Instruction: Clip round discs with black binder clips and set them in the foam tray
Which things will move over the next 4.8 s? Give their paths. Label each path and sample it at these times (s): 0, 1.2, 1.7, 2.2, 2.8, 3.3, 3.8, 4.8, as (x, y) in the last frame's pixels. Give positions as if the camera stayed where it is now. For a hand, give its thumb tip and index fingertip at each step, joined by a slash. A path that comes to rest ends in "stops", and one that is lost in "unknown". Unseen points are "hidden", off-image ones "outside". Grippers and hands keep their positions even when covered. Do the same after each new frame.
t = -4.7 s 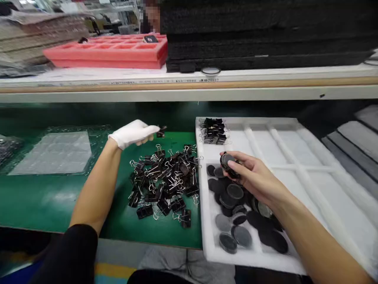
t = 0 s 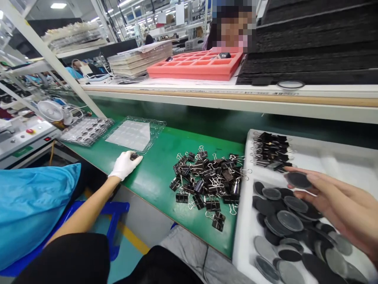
round metal-rimmed part: (134, 156) (203, 124) (196, 129) (197, 137) (201, 140) hidden hidden hidden
round black disc: (298, 180) (207, 125) (198, 130) (199, 138) (202, 141) hidden hidden hidden
black binder clip: hidden hidden (210, 143) (208, 144) (208, 144) (207, 143) (206, 142) (189, 129)
left hand: (141, 157)/(135, 155) (208, 125)/(213, 125) (198, 128)/(199, 127) (200, 136)/(200, 137) (202, 137)/(203, 139) (204, 139)/(206, 141) (204, 139)/(205, 141) (193, 121)/(194, 118)
right hand: (308, 174)/(289, 172) (211, 120)/(216, 125) (213, 141)/(214, 144) (216, 121)/(220, 123) (217, 125)/(218, 129) (218, 126)/(219, 131) (216, 125)/(218, 130) (210, 144)/(212, 146)

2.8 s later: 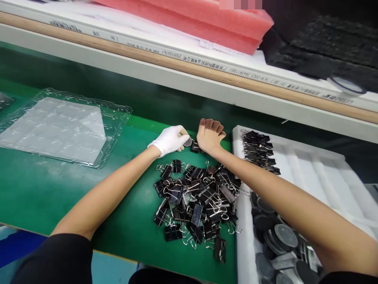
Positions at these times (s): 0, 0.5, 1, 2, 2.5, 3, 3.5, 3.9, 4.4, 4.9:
round metal-rimmed part: (187, 143) hidden hidden hidden (191, 127) (194, 131) (184, 131) (181, 135) (187, 153) (189, 153)
round black disc: (187, 142) hidden hidden hidden (191, 126) (194, 130) (185, 130) (181, 134) (187, 153) (189, 153)
black binder clip: (195, 148) (195, 147) (195, 146) (172, 129) (181, 132) (186, 136) (177, 133) (175, 136) (182, 154) (184, 153)
left hand: (188, 138)/(187, 139) (190, 140)/(191, 143) (190, 140)/(191, 142) (174, 114)/(174, 108) (177, 108)/(185, 121) (190, 126)/(179, 138) (182, 122)/(175, 137) (174, 126)/(169, 145) (180, 143)/(172, 163) (182, 142)/(175, 160)
right hand: (203, 121)/(203, 125) (205, 122)/(203, 126) (203, 120)/(202, 125) (197, 147)/(200, 150) (188, 128)/(189, 125) (192, 131)/(196, 129) (202, 122)/(199, 122) (198, 120)/(195, 126) (202, 121)/(199, 127) (204, 122)/(200, 127)

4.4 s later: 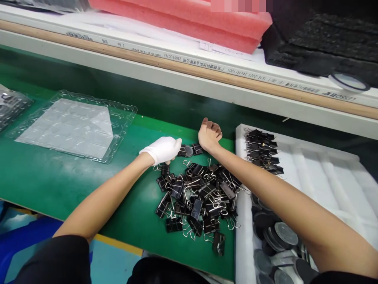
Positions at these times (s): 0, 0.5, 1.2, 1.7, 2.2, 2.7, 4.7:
round metal-rimmed part: (188, 151) (191, 150) (192, 149) (190, 147) (191, 145) (295, 176) hidden
round black disc: (188, 151) (191, 150) (192, 149) (190, 147) (191, 145) (295, 176) hidden
black binder clip: (184, 151) (186, 150) (188, 149) (185, 147) (186, 144) (285, 175) hidden
black binder clip: (197, 149) (197, 149) (198, 149) (196, 148) (203, 148) (316, 185) hidden
left hand: (182, 140)/(175, 160) (184, 140)/(178, 157) (185, 144)/(178, 151) (179, 150)/(175, 150) (184, 142)/(176, 149) (182, 131)/(179, 136) (167, 179)/(149, 147)
right hand: (205, 120)/(202, 125) (206, 120)/(203, 125) (205, 120)/(203, 123) (202, 114)/(200, 121) (199, 148)/(195, 142) (298, 184)/(286, 173) (301, 202)/(282, 190)

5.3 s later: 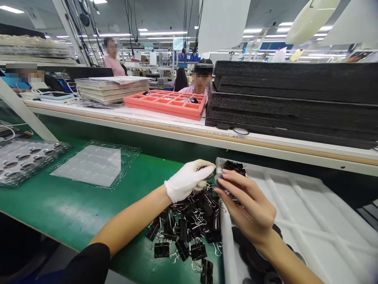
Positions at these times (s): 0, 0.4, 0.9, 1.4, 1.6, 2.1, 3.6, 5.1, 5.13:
round metal-rimmed part: (211, 172) (214, 181) (206, 169) hidden hidden hidden (167, 174) (170, 175) (170, 176)
round black disc: (220, 181) (217, 180) (206, 168) hidden hidden hidden (167, 173) (170, 175) (170, 176)
left hand: (219, 166)/(216, 169) (218, 164)/(225, 171) (212, 164)/(216, 161) (164, 165)/(166, 161) (164, 165)/(166, 162) (164, 164)/(168, 163) (168, 179)/(167, 171) (174, 181)/(172, 173) (174, 182)/(172, 173)
right hand: (221, 188)/(217, 182) (219, 186)/(214, 180) (217, 187)/(214, 171) (197, 180)/(193, 180) (178, 187)/(172, 184) (176, 181)/(182, 183) (181, 155)/(182, 158) stops

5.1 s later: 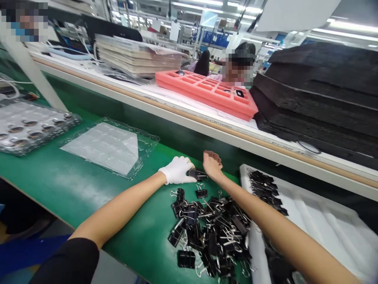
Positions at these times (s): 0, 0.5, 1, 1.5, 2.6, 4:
black binder clip: (199, 175) (195, 175) (191, 175) (187, 174) (188, 174) (194, 174)
black binder clip: (201, 193) (203, 190) (204, 184) (205, 179) (205, 179) (203, 175)
left hand: (198, 180)/(193, 170) (196, 180)/(201, 172) (195, 184)/(197, 171) (193, 182)/(187, 170) (197, 183)/(192, 170) (199, 182)/(200, 166)
right hand: (207, 152)/(204, 153) (202, 188)/(203, 189) unknown

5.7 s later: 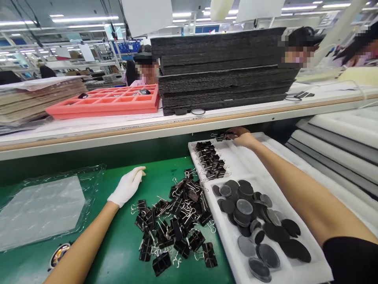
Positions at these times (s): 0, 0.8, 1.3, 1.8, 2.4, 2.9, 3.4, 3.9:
round metal-rimmed part: (229, 136) (221, 142) stops
round black disc: (229, 136) (221, 142) stops
black binder clip: (224, 136) (217, 143) stops
black binder clip: (234, 135) (225, 141) stops
round metal-rimmed part: (60, 256) (60, 256) (68, 258) (133, 192) (143, 184) (147, 183) stops
round black disc: hidden hidden hidden hidden (222, 192) (162, 170) (148, 180) (150, 182)
left hand: (141, 172)/(144, 169) (115, 193)/(117, 185) (75, 256)/(70, 247) (139, 194)/(135, 190) (146, 189)/(149, 179) (146, 188)/(147, 173) (151, 187)/(149, 176) (150, 188)/(154, 176)
right hand: (222, 134)/(222, 133) (220, 146)/(224, 135) (227, 138)/(223, 132) (226, 192)/(216, 177) (225, 193)/(225, 196) (160, 168)/(163, 172) (152, 185)/(148, 186) (157, 196)/(150, 200)

